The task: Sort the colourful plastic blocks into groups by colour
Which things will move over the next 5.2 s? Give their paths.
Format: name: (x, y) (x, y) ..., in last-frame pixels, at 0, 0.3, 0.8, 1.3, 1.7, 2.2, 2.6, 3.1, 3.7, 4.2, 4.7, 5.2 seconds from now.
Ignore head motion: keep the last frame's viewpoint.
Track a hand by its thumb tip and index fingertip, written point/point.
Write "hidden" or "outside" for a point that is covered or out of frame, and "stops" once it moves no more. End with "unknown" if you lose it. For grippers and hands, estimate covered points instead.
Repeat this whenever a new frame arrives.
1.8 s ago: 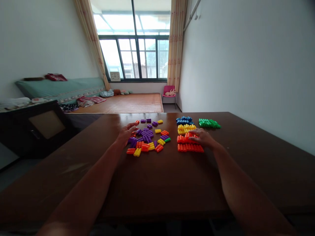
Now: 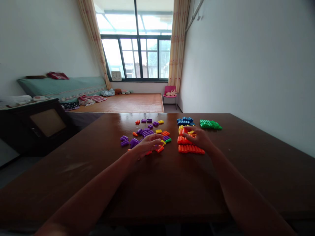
orange plastic block: (185, 134) (185, 142) (182, 145) hidden hidden hidden hidden hidden hidden hidden hidden hidden
orange plastic block: (148, 152) (148, 152) (148, 152) (152, 140) (174, 143) (193, 142) hidden hidden hidden hidden hidden hidden
orange plastic block: (141, 146) (141, 146) (141, 146) (141, 146) (141, 146) (141, 146) (143, 148) (161, 150) (190, 140) (197, 140) hidden hidden
orange plastic block: (160, 149) (160, 149) (160, 149) (160, 149) (160, 149) (160, 149) (160, 149) (160, 149) (160, 149) (160, 149) (160, 148) (169, 148)
left hand: (162, 141)/(163, 139) (160, 139)/(161, 138) (150, 133)/(151, 133) (156, 147)/(157, 141) (167, 146)/(165, 141) (148, 135)/(148, 134) (144, 154)/(146, 148) (162, 150)/(166, 140) (165, 148)/(166, 140) (159, 142)/(160, 139) (160, 150)/(163, 147) (167, 151)/(168, 145)
right hand: (184, 136)/(183, 130) (186, 146)/(183, 141) (183, 148)/(179, 146) (175, 146)/(172, 140) (176, 148)/(172, 139) (192, 150)/(190, 145) (184, 143)/(184, 144) (168, 155)/(163, 146) (187, 145)/(187, 142) (197, 144)/(201, 145) (190, 136)/(192, 138) (171, 150)/(170, 148)

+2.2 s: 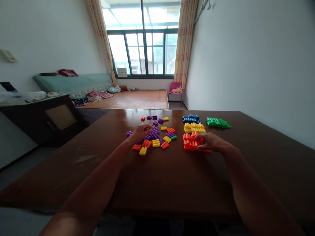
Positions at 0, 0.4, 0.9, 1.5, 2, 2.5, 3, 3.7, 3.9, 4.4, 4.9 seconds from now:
orange plastic block: (147, 144) (149, 143) (168, 146) (196, 138) (204, 138) hidden hidden hidden hidden hidden hidden
orange plastic block: (164, 146) (164, 146) (164, 146) (164, 146) (164, 146) (165, 144) (175, 144) (214, 146) (215, 150) (215, 150) hidden
left hand: (153, 131)/(154, 130) (149, 149)/(151, 144) (167, 146)/(172, 137) (170, 144)/(172, 137) (165, 138)/(165, 135) (165, 146)/(168, 144) (172, 147)/(173, 141) (168, 141)/(170, 138) (162, 135)/(164, 133) (147, 131)/(148, 128) (140, 132)/(143, 128)
right hand: (197, 147)/(196, 143) (190, 141)/(190, 141) (173, 151)/(168, 142) (193, 142)/(193, 139) (203, 142)/(207, 143) (196, 133)/(198, 135) (176, 147)/(176, 144) (211, 144)/(216, 146) (209, 141)/(216, 144) (196, 138)/(201, 141) (191, 140)/(195, 143)

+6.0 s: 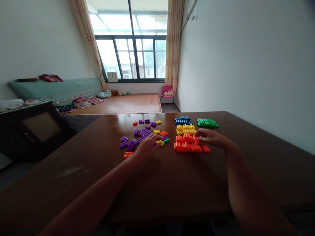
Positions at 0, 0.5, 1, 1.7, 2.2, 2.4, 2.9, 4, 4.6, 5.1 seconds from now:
orange plastic block: (128, 155) (128, 155) (130, 154) (165, 151) (202, 142) hidden hidden hidden hidden hidden
purple plastic block: hidden hidden hidden (131, 144) (131, 144) (132, 143) (135, 141) (212, 129) (208, 137) (208, 137)
left hand: (161, 143)/(163, 141) (144, 135)/(145, 134) (127, 159)/(131, 153) (168, 157)/(168, 149) (160, 147)/(164, 144) (153, 140)/(156, 138) (141, 141)/(140, 137) (157, 140)/(158, 138) (136, 139)/(137, 136) (138, 144)/(140, 140)
right hand: (195, 140)/(195, 139) (198, 136)/(201, 138) (190, 135)/(193, 137) (167, 153)/(168, 149) (201, 142)/(204, 142) (197, 141)/(203, 143) (190, 136)/(195, 138) (208, 128)/(210, 128) (220, 131)/(220, 129) (209, 129)/(207, 126)

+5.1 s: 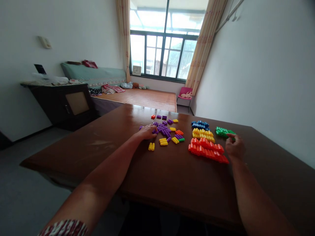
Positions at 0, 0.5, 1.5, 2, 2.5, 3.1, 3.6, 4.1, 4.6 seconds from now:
purple plastic block: (155, 132) (171, 134) (238, 148) hidden hidden hidden (237, 144) stops
purple plastic block: hidden hidden hidden hidden hidden (161, 131) (187, 136) (205, 132) (241, 146)
left hand: (155, 135)/(156, 132) (171, 139)/(176, 130) (159, 125)/(161, 123) (157, 128)/(158, 128) (161, 133)/(166, 129) (159, 134)/(161, 130) (177, 138)/(179, 135) (178, 133)/(177, 129) (179, 137)/(179, 133)
right hand: (230, 139)/(228, 135) (198, 136)/(197, 132) (233, 145)/(238, 144) (224, 143)/(224, 141) unknown

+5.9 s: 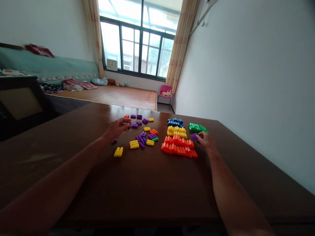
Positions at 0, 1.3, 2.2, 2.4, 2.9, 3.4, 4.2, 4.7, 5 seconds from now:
purple plastic block: (139, 139) (136, 141) (153, 130) (156, 139) (163, 139) (197, 137) hidden hidden hidden
purple plastic block: (143, 141) (142, 141) (149, 134) (154, 136) (148, 130) (146, 133) (156, 141) (196, 131) (203, 137)
left hand: (133, 125)/(132, 122) (138, 146)/(140, 138) (149, 139)/(148, 132) (155, 148)/(153, 139) (151, 134)/(150, 133) (151, 136)/(149, 135) (157, 146)/(153, 142) (147, 133)/(147, 131) (123, 116)/(124, 116)
right hand: (198, 135)/(200, 136) (194, 135)/(193, 131) (170, 138)/(168, 135) (159, 146)/(156, 142) (165, 141)/(163, 137) (198, 136)/(201, 137) (159, 146)/(157, 141) (195, 132)/(196, 131) (204, 137)/(205, 138)

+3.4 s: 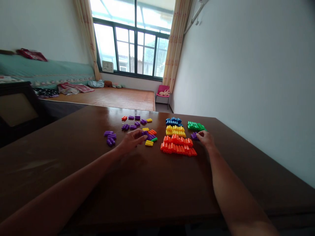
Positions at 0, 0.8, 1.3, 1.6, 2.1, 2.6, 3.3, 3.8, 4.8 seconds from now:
purple plastic block: (144, 134) (154, 141) (193, 129) (202, 135) hidden hidden hidden hidden hidden
purple plastic block: (108, 134) (108, 134) (108, 134) (108, 134) (108, 135) (113, 129) (155, 140) (209, 133) hidden
left hand: (149, 137)/(147, 136) (155, 146)/(151, 143) (145, 133)/(144, 132) (120, 118)/(121, 118) (109, 131)/(105, 132) (120, 133)/(118, 133) (153, 149)/(154, 142) (144, 138)/(146, 134) (121, 130)/(121, 128)
right hand: (197, 134)/(199, 135) (157, 146)/(156, 142) (193, 130)/(194, 129) (202, 135)/(203, 136) (204, 132)/(203, 131) (198, 129)/(197, 127) (159, 143)/(156, 139) (210, 133)/(212, 133) (215, 134)/(215, 132)

